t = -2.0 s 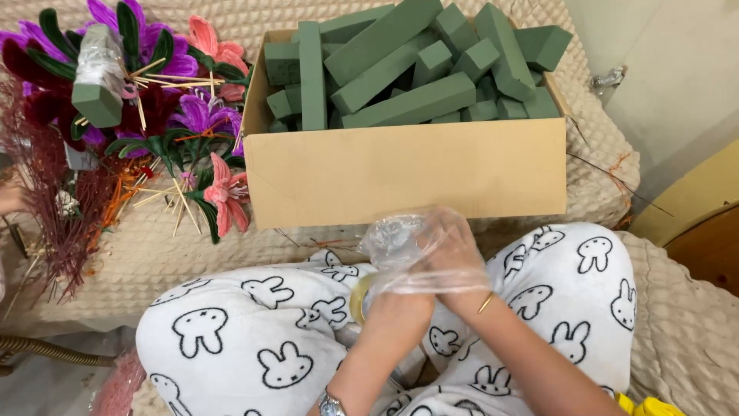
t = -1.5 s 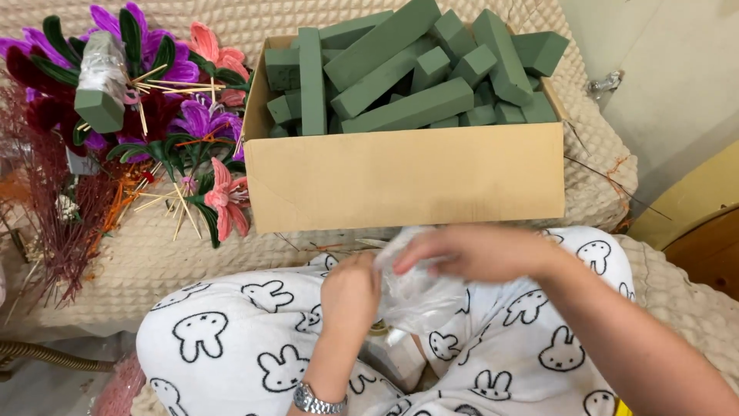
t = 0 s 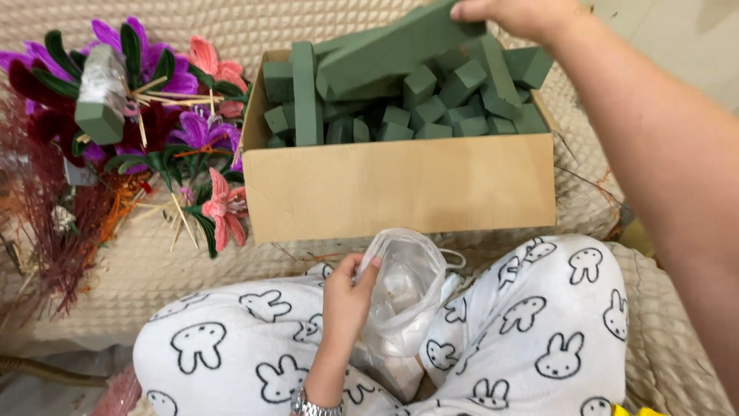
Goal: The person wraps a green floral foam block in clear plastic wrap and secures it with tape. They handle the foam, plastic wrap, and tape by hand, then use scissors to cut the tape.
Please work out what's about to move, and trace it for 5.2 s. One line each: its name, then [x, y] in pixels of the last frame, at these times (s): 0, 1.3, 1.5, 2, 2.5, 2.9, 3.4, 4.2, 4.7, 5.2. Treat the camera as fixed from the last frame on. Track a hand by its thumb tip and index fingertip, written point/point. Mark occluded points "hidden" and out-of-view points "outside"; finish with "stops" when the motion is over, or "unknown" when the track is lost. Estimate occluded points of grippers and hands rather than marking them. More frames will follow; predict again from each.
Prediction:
long green floral foam block: [398, 49] [408, 35] [402, 62] [420, 67] [473, 165] [412, 243] [424, 221] [386, 240] [406, 247] [383, 244]
clear plastic wrap bag: [401, 291] [398, 291] [400, 291] [383, 265] [393, 241] [427, 244] [440, 250] [411, 253] [423, 263] [405, 234]
left hand: [376, 259]/[376, 273] [373, 262]/[374, 266] [374, 261]/[373, 264] [333, 226]/[340, 232] [342, 207]/[345, 190] [506, 272]/[483, 216] [439, 255]/[424, 220] [407, 258]/[379, 208] [419, 259]/[393, 216] [405, 247]/[380, 207]
right hand: [450, 6]/[474, 6] [441, 41]/[472, 22] [441, 66]/[466, 37] [505, 64]/[497, 62] [538, 123]/[530, 74] [453, 215]/[435, 146] [442, 209]/[422, 122] [491, 159]/[476, 146] [443, 228]/[422, 184] [497, 165]/[483, 155]

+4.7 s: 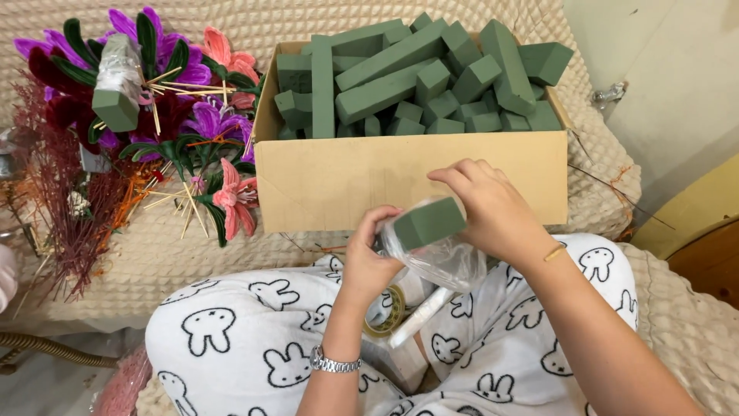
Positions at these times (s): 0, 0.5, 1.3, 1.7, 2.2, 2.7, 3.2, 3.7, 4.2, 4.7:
long green floral foam block: [413, 240] [390, 237] [405, 256] [410, 254] [400, 261] [424, 200] [400, 255] [362, 231] [375, 235] [397, 240]
clear plastic wrap bag: [430, 257] [413, 227] [429, 260] [426, 260] [418, 274] [424, 229] [419, 267] [392, 222] [400, 220] [408, 241]
left hand: [426, 253]/[401, 209] [412, 240]/[388, 200] [428, 263]/[414, 218] [432, 265]/[415, 218] [409, 262]/[403, 220] [379, 256]/[376, 228] [427, 269]/[416, 234] [379, 220]/[358, 208] [399, 225]/[374, 210] [423, 252]/[400, 211]
right hand: [451, 222]/[432, 177] [508, 160]/[494, 149] [479, 205]/[468, 209] [459, 224]/[467, 161] [430, 229]/[461, 250] [468, 187]/[469, 215] [422, 225]/[438, 244] [422, 242]/[424, 233] [420, 231]/[428, 237] [417, 220]/[449, 145]

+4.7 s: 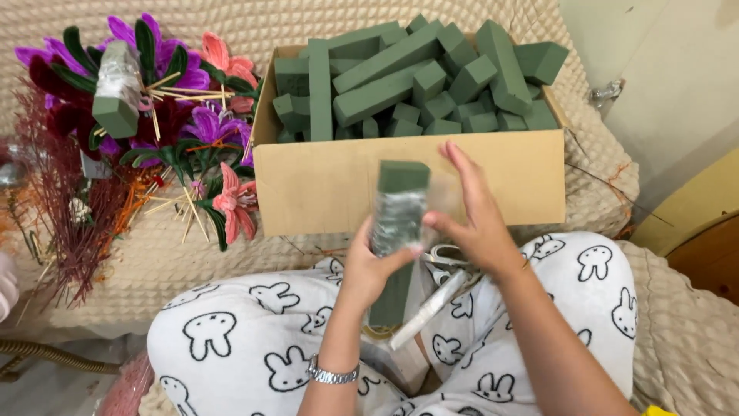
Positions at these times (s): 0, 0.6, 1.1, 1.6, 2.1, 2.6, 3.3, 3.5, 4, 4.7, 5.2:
long green floral foam block: [396, 243] [371, 239] [341, 230] [386, 222] [395, 225] [398, 240] [406, 271] [410, 270] [413, 271] [414, 267] [420, 253]
clear plastic wrap bag: [408, 243] [408, 222] [365, 217] [399, 222] [407, 218] [410, 234] [435, 284] [440, 285] [439, 291] [438, 279] [433, 256]
left hand: [422, 254]/[400, 213] [381, 237]/[358, 214] [366, 223]/[333, 206] [402, 236]/[373, 213] [413, 244]/[384, 217] [421, 248]/[400, 220] [431, 295]/[428, 245] [433, 299]/[429, 246] [433, 303]/[431, 251] [442, 292]/[434, 241] [447, 273]/[428, 233]
right hand: [416, 223]/[447, 148] [522, 179]/[476, 172] [484, 216]/[477, 208] [410, 211]/[419, 202] [439, 195]/[453, 185] [423, 211]/[436, 211] [453, 241]/[459, 254] [453, 241]/[454, 257] [457, 236]/[475, 263] [471, 210]/[471, 228] [468, 207]/[480, 223]

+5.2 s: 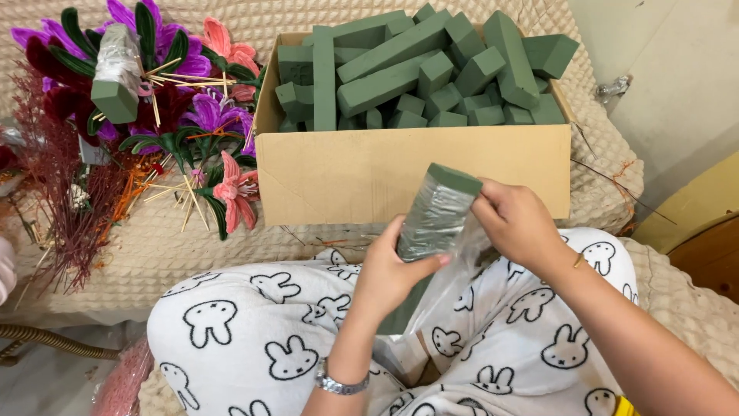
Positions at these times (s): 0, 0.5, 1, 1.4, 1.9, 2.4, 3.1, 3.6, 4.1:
long green floral foam block: [424, 245] [397, 237] [369, 228] [369, 237] [365, 235] [378, 229] [422, 239] [417, 249] [432, 282]
clear plastic wrap bag: [436, 248] [418, 237] [388, 209] [371, 243] [362, 239] [378, 233] [420, 222] [413, 261] [419, 296]
left hand: [451, 266]/[432, 226] [426, 234]/[402, 210] [387, 223]/[364, 207] [365, 215]/[387, 219] [352, 216]/[375, 213] [387, 226]/[392, 208] [395, 236]/[401, 223] [432, 243]/[438, 226] [462, 291]/[460, 261]
right hand: [473, 200]/[485, 217] [468, 204]/[425, 200] [434, 283]/[407, 263] [445, 258]/[420, 234] [409, 383]/[392, 381] [411, 305]/[427, 246] [376, 252]/[388, 254] [471, 228]/[444, 222] [470, 306]/[424, 244]

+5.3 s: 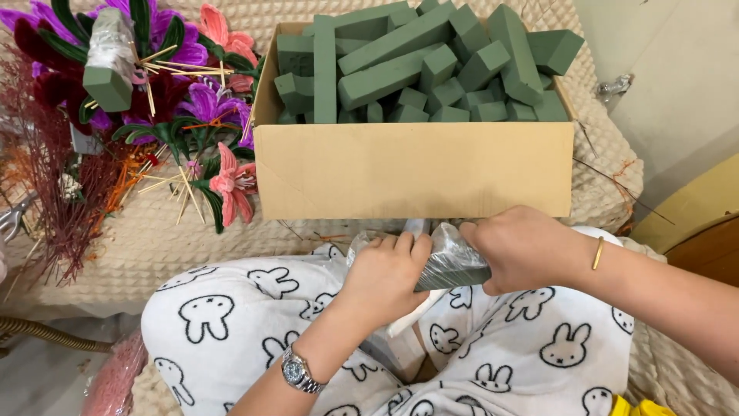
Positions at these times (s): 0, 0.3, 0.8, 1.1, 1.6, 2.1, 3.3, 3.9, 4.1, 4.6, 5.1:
long green floral foam block: [445, 262] [444, 248] [431, 226] [431, 233] [430, 247] [434, 277] [427, 281] [434, 281] [425, 256] [420, 249] [425, 258]
clear plastic wrap bag: [436, 258] [436, 244] [414, 231] [414, 236] [426, 248] [417, 285] [416, 294] [420, 300] [420, 265] [417, 257] [420, 265]
left hand: [432, 292]/[421, 239] [428, 262]/[411, 229] [470, 297]/[449, 248] [454, 287]/[441, 267] [409, 269]/[418, 268] [415, 264]/[419, 255] [452, 277]/[450, 274] [439, 242]/[451, 271] [410, 228]/[444, 272] [402, 221]/[437, 260] [407, 229]/[444, 276]
right hand: [491, 286]/[482, 253] [496, 270]/[483, 232] [487, 250]/[489, 216] [490, 254]/[480, 218] [493, 267]/[480, 230] [493, 287]/[473, 255] [463, 242]/[453, 242] [439, 303]/[382, 223] [445, 169]/[438, 149] [458, 206]/[454, 194] [453, 217]/[458, 214]

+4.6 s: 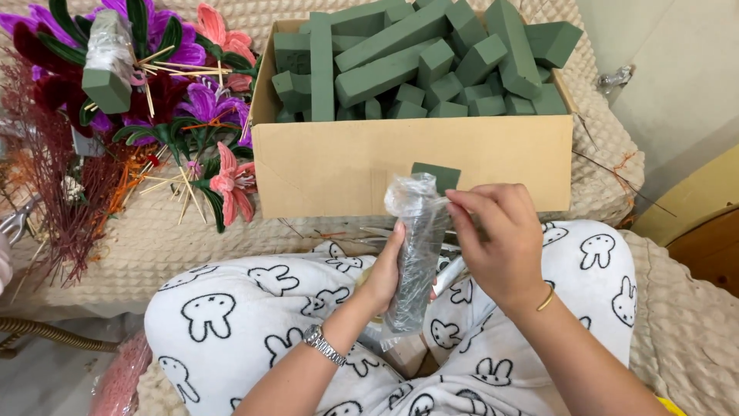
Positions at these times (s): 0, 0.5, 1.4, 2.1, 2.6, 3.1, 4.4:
long green floral foam block: [418, 247] [424, 256] [423, 263] [426, 260] [421, 252] [433, 253] [429, 248]
clear plastic wrap bag: [415, 254] [418, 263] [417, 271] [420, 271] [419, 250] [439, 251] [431, 245]
left hand: [400, 219]/[436, 258] [405, 227]/[443, 274] [399, 233]/[449, 278] [425, 235]/[448, 253] [426, 247]/[410, 225] [443, 265]/[426, 220] [433, 256]/[419, 235]
right hand: [454, 203]/[450, 192] [449, 215]/[455, 211] [465, 208]/[464, 211] [434, 217]/[430, 209] [442, 232]/[431, 238] [438, 236]/[429, 213] [429, 226]/[433, 224]

